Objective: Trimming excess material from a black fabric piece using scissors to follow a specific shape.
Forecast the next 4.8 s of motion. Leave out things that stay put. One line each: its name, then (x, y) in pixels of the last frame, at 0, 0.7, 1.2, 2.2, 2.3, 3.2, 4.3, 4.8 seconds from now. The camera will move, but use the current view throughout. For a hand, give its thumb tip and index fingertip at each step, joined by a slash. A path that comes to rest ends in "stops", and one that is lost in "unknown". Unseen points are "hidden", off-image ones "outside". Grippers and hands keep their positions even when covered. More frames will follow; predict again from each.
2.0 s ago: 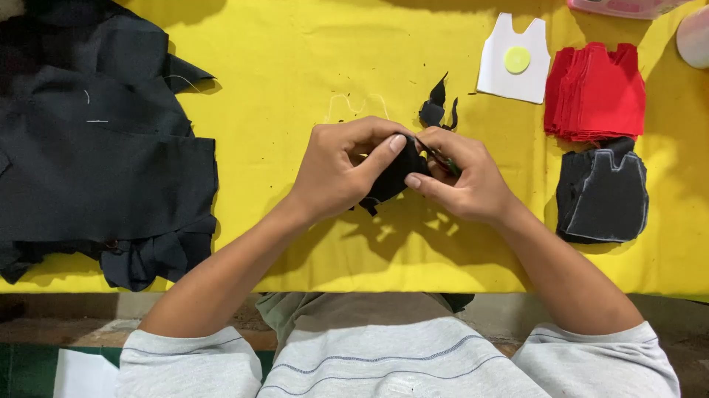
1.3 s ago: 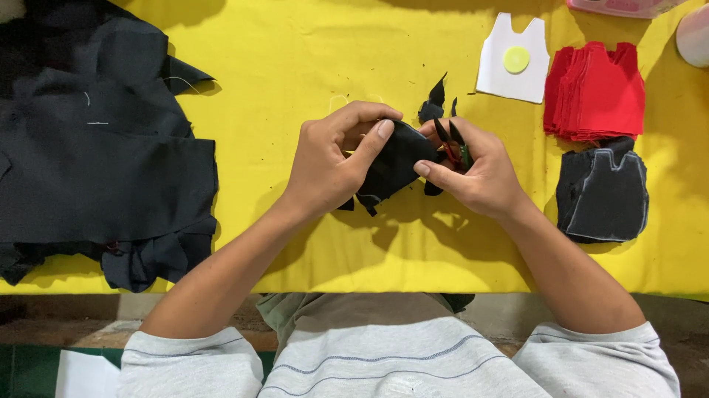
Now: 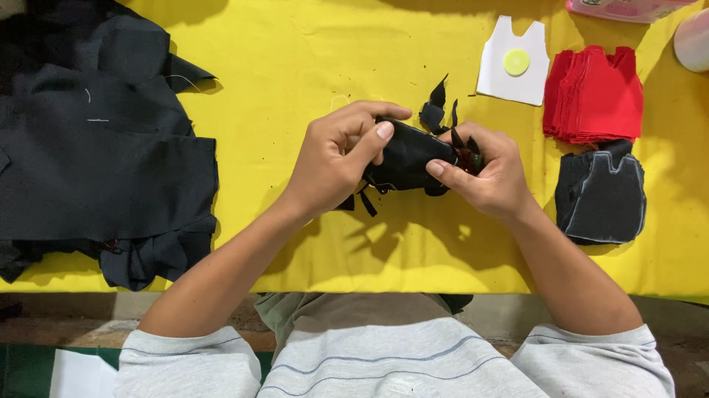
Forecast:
black fabric piece with chalk outline: (408, 157) (410, 141) (410, 135) (416, 147) (412, 159) (415, 186) (402, 128) (420, 138)
thread snip scissors: (468, 154) (476, 143) (486, 140) (490, 166) (481, 175) (479, 183) (476, 144) (485, 140)
left hand: (384, 123)/(380, 157) (393, 131)/(397, 87) (396, 136)/(396, 87) (414, 157)/(415, 108) (422, 175)/(425, 114) (414, 195)/(423, 191) (419, 163)/(423, 141) (434, 176)/(445, 154)
right hand: (433, 161)/(437, 152) (436, 152)/(451, 97) (439, 146)/(462, 98) (443, 155)/(467, 118) (437, 164)/(459, 128) (431, 170)/(431, 143) (438, 174)/(434, 156) (447, 165)/(443, 147)

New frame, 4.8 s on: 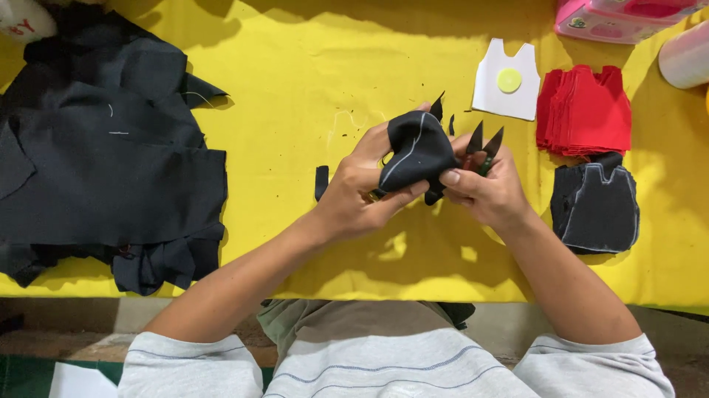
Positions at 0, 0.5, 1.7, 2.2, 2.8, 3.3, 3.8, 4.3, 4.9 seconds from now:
black fabric piece with chalk outline: (418, 150) (422, 144) (411, 168) (406, 177) (400, 194) (399, 176) (396, 200) (393, 188) (394, 190)
thread snip scissors: (480, 153) (496, 145) (481, 179) (477, 195) (469, 174) (472, 167) (467, 170) (465, 168) (442, 174)
left hand: (431, 184)/(441, 164) (433, 194)/(443, 169) (397, 160)/(395, 132) (416, 203)/(418, 180) (413, 181)/(405, 171) (418, 188)/(414, 167) (409, 186)/(410, 168) (408, 180)/(412, 170) (413, 175)/(416, 166)
right hand: (445, 175)/(441, 159) (460, 164)/(450, 150) (435, 193)/(433, 172) (433, 208)/(428, 191) (428, 181)/(427, 150) (429, 176)/(430, 153) (425, 177)/(427, 152) (430, 173)/(425, 149) (450, 157)/(419, 153)

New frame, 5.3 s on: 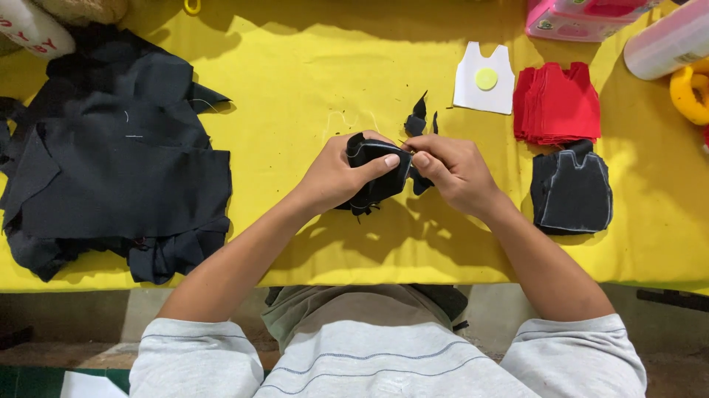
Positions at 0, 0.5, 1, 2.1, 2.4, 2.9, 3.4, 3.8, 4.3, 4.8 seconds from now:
black fabric piece with chalk outline: (381, 177) (377, 173) (375, 167) stops
thread snip scissors: (421, 158) (431, 159) (432, 160) (434, 163) (434, 164) (433, 163) (434, 162) (438, 157) (435, 162) (435, 163)

